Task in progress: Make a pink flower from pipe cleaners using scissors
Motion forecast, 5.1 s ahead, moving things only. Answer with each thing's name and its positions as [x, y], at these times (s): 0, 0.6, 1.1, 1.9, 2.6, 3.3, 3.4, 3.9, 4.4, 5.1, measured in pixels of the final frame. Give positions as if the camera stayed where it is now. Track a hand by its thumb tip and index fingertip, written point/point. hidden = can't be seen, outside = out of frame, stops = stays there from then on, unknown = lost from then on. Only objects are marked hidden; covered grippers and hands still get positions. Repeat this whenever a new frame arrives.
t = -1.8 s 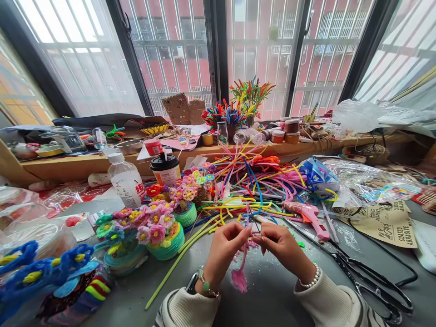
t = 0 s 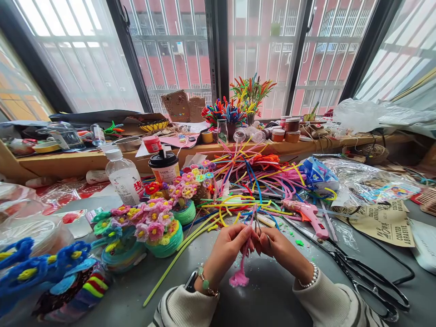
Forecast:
pink pipe cleaner flower: [240, 275] [241, 278] [243, 276] [239, 276] [252, 288] [249, 276] [244, 274] [247, 280] [247, 285] [253, 291]
left hand: [254, 226]/[258, 246] [254, 227]/[257, 246] [255, 228]/[256, 238] [256, 228]/[256, 243] [260, 235]/[250, 240] [253, 225]/[252, 239] [253, 225]/[253, 239] [257, 228]/[256, 246] [258, 230]/[258, 251] [260, 232]/[259, 251]
right hand: [260, 234]/[255, 254] [260, 237]/[255, 255] [254, 231]/[260, 250] [253, 234]/[257, 253] [252, 245]/[251, 260] [251, 241]/[261, 258] [256, 240]/[253, 256] [255, 237]/[255, 254] [255, 238]/[253, 256] [258, 240]/[255, 255]

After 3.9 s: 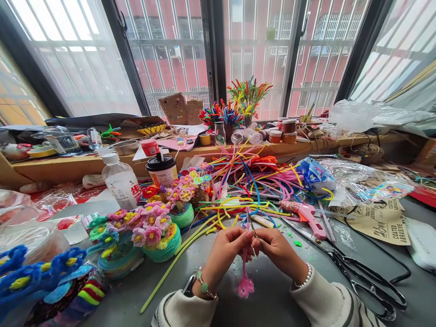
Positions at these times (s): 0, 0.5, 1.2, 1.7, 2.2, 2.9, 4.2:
pink pipe cleaner flower: [245, 283] [245, 288] [252, 294] [250, 281] [241, 283] [234, 282] [235, 272]
left hand: [255, 231]/[255, 248] [256, 232]/[256, 253] [258, 235]/[258, 254] [255, 231]/[258, 247] [253, 231]/[258, 248] [249, 229]/[254, 251] [250, 227]/[253, 238]
right hand: [253, 240]/[253, 256] [253, 240]/[252, 258] [256, 243]/[254, 257] [256, 232]/[261, 250] [257, 240]/[252, 255] [254, 241]/[260, 254] [260, 236]/[253, 249]

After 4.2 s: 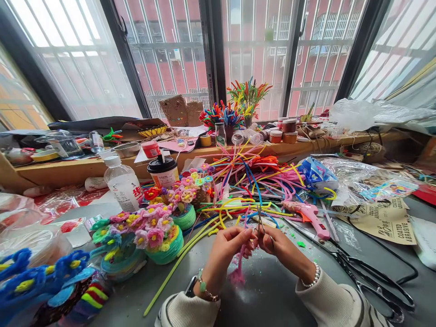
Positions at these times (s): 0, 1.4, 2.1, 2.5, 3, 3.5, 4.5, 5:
left hand: [252, 228]/[255, 239] [257, 232]/[261, 245] [256, 232]/[261, 241] [257, 234]/[260, 246] [254, 231]/[253, 229] [254, 228]/[256, 237] [254, 229]/[252, 241] [251, 227]/[249, 237]
right hand: [263, 236]/[256, 250] [259, 233]/[260, 252] [260, 231]/[264, 251] [256, 234]/[265, 255] [258, 232]/[264, 253] [264, 235]/[256, 251] [252, 244]/[253, 256] [248, 240]/[265, 256]

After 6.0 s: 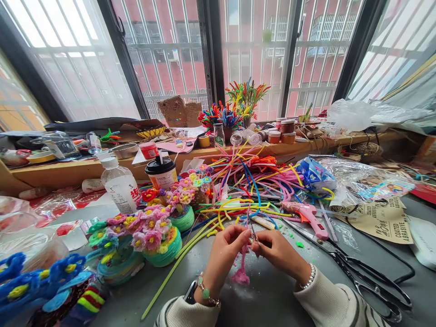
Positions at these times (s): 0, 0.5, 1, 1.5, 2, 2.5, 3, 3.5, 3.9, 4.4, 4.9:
pink pipe cleaner flower: [241, 273] [249, 278] [236, 273] [237, 279] [240, 284] [242, 286] [244, 288] stops
left hand: [251, 230]/[251, 238] [254, 232]/[249, 240] [252, 230]/[251, 242] [253, 232]/[254, 248] [253, 232]/[245, 246] [257, 235]/[247, 246] stops
right hand: [250, 243]/[260, 258] [249, 244]/[259, 258] [250, 240]/[264, 255] [255, 247]/[253, 255] [259, 246]/[253, 256] [259, 252]/[250, 260] [263, 251]/[249, 260] [260, 250]/[248, 261] [255, 250]/[246, 260] [255, 250]/[244, 259] [256, 249]/[249, 260]

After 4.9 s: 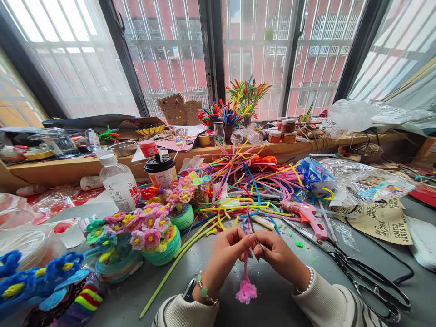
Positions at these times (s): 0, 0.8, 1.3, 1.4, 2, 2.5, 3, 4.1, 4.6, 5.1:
pink pipe cleaner flower: [246, 287] [246, 288] [237, 275] [237, 275] [238, 276] [238, 275] [237, 281] [230, 203] [235, 201] [224, 203]
small metal scissors: [253, 231] [256, 231] [257, 230] [255, 229] [256, 230] [254, 236] [256, 229] [263, 221] [256, 231] [252, 236]
left hand: [257, 236]/[248, 248] [258, 236]/[251, 250] [254, 231]/[255, 247] [254, 231]/[254, 246] [253, 230]/[252, 243] [252, 229]/[252, 242] [254, 232]/[252, 247] [241, 225]/[244, 222] [238, 220]/[234, 214] [231, 219]/[231, 219]
right hand: [256, 248]/[249, 260] [259, 246]/[251, 257] [261, 240]/[253, 254] [259, 242]/[251, 255] [254, 239]/[255, 255] [250, 245]/[255, 258] [257, 242]/[251, 256] [256, 226]/[249, 239] [247, 243]/[245, 254] [254, 241]/[245, 260]

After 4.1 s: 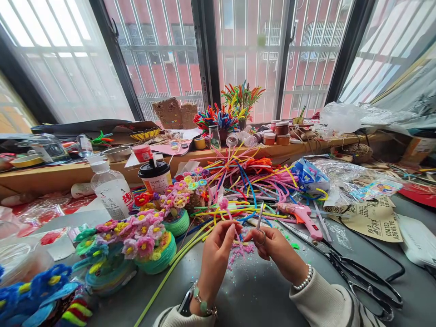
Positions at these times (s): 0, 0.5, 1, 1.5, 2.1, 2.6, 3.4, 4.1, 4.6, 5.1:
pink pipe cleaner flower: [225, 207] [230, 205] [220, 208] [218, 208] [217, 208] [236, 195] [242, 199] [226, 196] [238, 200] [238, 199]
small metal scissors: [259, 224] [252, 235] [248, 240] [243, 268] [242, 266] [247, 246] [253, 251] [249, 246] [253, 248] [253, 248]
left hand: [236, 229]/[239, 226] [233, 225]/[230, 218] [227, 224]/[227, 223] [225, 224]/[224, 222] [226, 224]/[225, 222] [234, 225]/[233, 231] [250, 236]/[247, 252] [246, 233]/[242, 247] [251, 240]/[249, 253] [250, 239]/[247, 253]
right hand: [251, 229]/[245, 243] [242, 248]/[241, 259] [249, 246]/[242, 264] [251, 288]/[244, 300] [246, 285]/[254, 294] [241, 256]/[251, 271] [260, 264]/[250, 272] [244, 255]/[255, 269] [260, 259]/[259, 274] [258, 256]/[258, 277]

